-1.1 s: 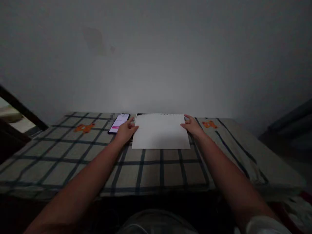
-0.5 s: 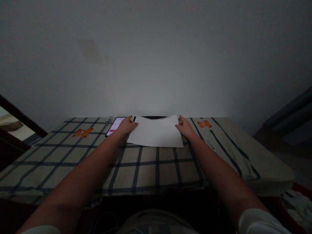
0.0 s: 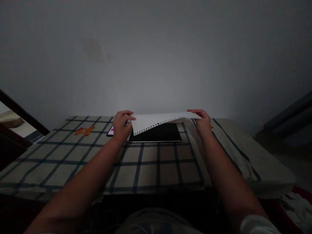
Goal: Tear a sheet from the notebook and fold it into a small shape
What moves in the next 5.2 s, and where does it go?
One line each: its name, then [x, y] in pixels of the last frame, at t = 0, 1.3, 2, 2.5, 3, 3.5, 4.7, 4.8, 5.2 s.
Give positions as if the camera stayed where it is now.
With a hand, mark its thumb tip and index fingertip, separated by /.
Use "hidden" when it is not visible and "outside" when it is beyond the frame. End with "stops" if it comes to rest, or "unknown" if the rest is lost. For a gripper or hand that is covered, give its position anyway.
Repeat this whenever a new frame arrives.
white sheet of notebook paper: [158, 120] [155, 127] [156, 126] stops
left hand: [134, 119]/[135, 119] [151, 140]/[150, 136] [153, 137]/[153, 138] [153, 135]/[150, 137] [153, 135]/[147, 136] [153, 135]/[150, 134] [167, 149]/[169, 139] stops
right hand: [191, 115]/[193, 112] [163, 143]/[161, 139] [165, 137]/[166, 139] [165, 135]/[166, 137] [166, 134]/[167, 137] [166, 136]/[167, 136] [173, 135]/[173, 136] [174, 135]/[174, 136] [174, 135]/[176, 137]

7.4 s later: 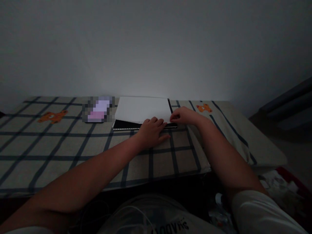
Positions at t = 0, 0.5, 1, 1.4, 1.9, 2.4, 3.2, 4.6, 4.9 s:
left hand: [171, 137]/[167, 124] [170, 137]/[167, 124] [170, 137]/[168, 124] [170, 137]/[168, 123] [171, 137]/[168, 124] [170, 137]/[168, 124] [170, 137]/[168, 124] [167, 135]/[163, 129] [167, 135]/[163, 128]
right hand: [173, 121]/[171, 123] [175, 122]/[180, 125] [175, 120]/[177, 123] [170, 123]/[169, 124] [169, 123]/[170, 124] [173, 123]/[174, 124] [174, 123]/[178, 124] [170, 123]/[170, 123] [171, 123]/[170, 123]

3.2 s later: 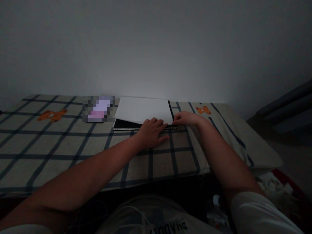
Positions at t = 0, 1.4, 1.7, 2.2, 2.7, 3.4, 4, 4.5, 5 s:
left hand: [170, 138]/[168, 125] [167, 136]/[162, 129] [167, 136]/[162, 129] [168, 137]/[165, 127] [168, 137]/[165, 127] [168, 136]/[164, 127] [156, 140]/[155, 127] stops
right hand: [174, 124]/[177, 125] [170, 124]/[170, 124] [170, 124]/[170, 124] [168, 124]/[168, 124] [169, 125]/[167, 127] [167, 124]/[166, 124] [167, 124]/[165, 124] [164, 125]/[160, 125] [161, 128]/[159, 127]

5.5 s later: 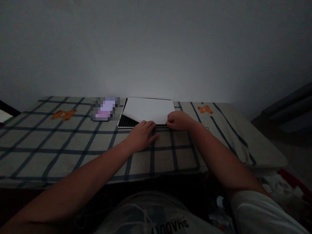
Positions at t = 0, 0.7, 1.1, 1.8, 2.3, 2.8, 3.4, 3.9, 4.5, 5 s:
left hand: [159, 136]/[157, 125] [158, 134]/[157, 124] [157, 135]/[156, 124] [157, 134]/[156, 124] [159, 137]/[160, 126] [159, 137]/[158, 124] [157, 136]/[158, 125] [154, 132]/[155, 122] stops
right hand: [167, 123]/[170, 125] [166, 124]/[168, 125] [165, 123]/[169, 126] [163, 125]/[159, 123] [165, 124]/[162, 124] stops

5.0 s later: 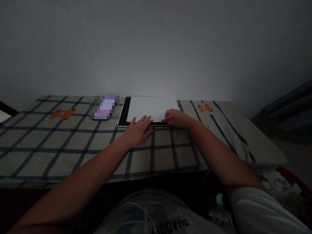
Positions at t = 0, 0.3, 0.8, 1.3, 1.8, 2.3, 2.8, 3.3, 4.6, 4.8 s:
left hand: [152, 131]/[153, 121] [153, 131]/[153, 121] [155, 133]/[155, 121] [158, 136]/[156, 121] [158, 135]/[157, 122] [158, 135]/[156, 122] [156, 133]/[152, 121] [158, 136]/[155, 122] [155, 132]/[153, 122] [153, 130]/[151, 122]
right hand: [166, 122]/[162, 123] [166, 122]/[162, 123] [166, 123]/[162, 123] [163, 125]/[157, 124] [169, 122]/[171, 125] [167, 121]/[161, 121] [163, 123]/[166, 126] [163, 124]/[157, 123] [162, 125]/[159, 125] [162, 125]/[160, 125]

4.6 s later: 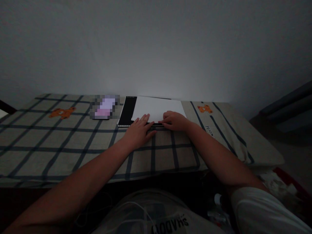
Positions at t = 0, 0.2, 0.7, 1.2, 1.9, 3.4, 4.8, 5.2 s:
white sheet of notebook paper: [158, 110] [159, 110] [159, 110] [158, 110] [159, 110] [157, 111] [146, 108] [146, 107]
left hand: [156, 132]/[154, 122] [154, 130]/[152, 122] [152, 129]/[145, 123] [148, 128]/[138, 124] [147, 130]/[152, 123] [149, 128]/[150, 122] [142, 118]/[142, 119] [141, 117]/[140, 118]
right hand: [163, 125]/[160, 125] [162, 125]/[160, 125] [162, 124]/[160, 125] [163, 124]/[159, 124] [164, 125]/[159, 124] [163, 124]/[158, 125] [171, 115]/[170, 116] [178, 113]/[177, 114]

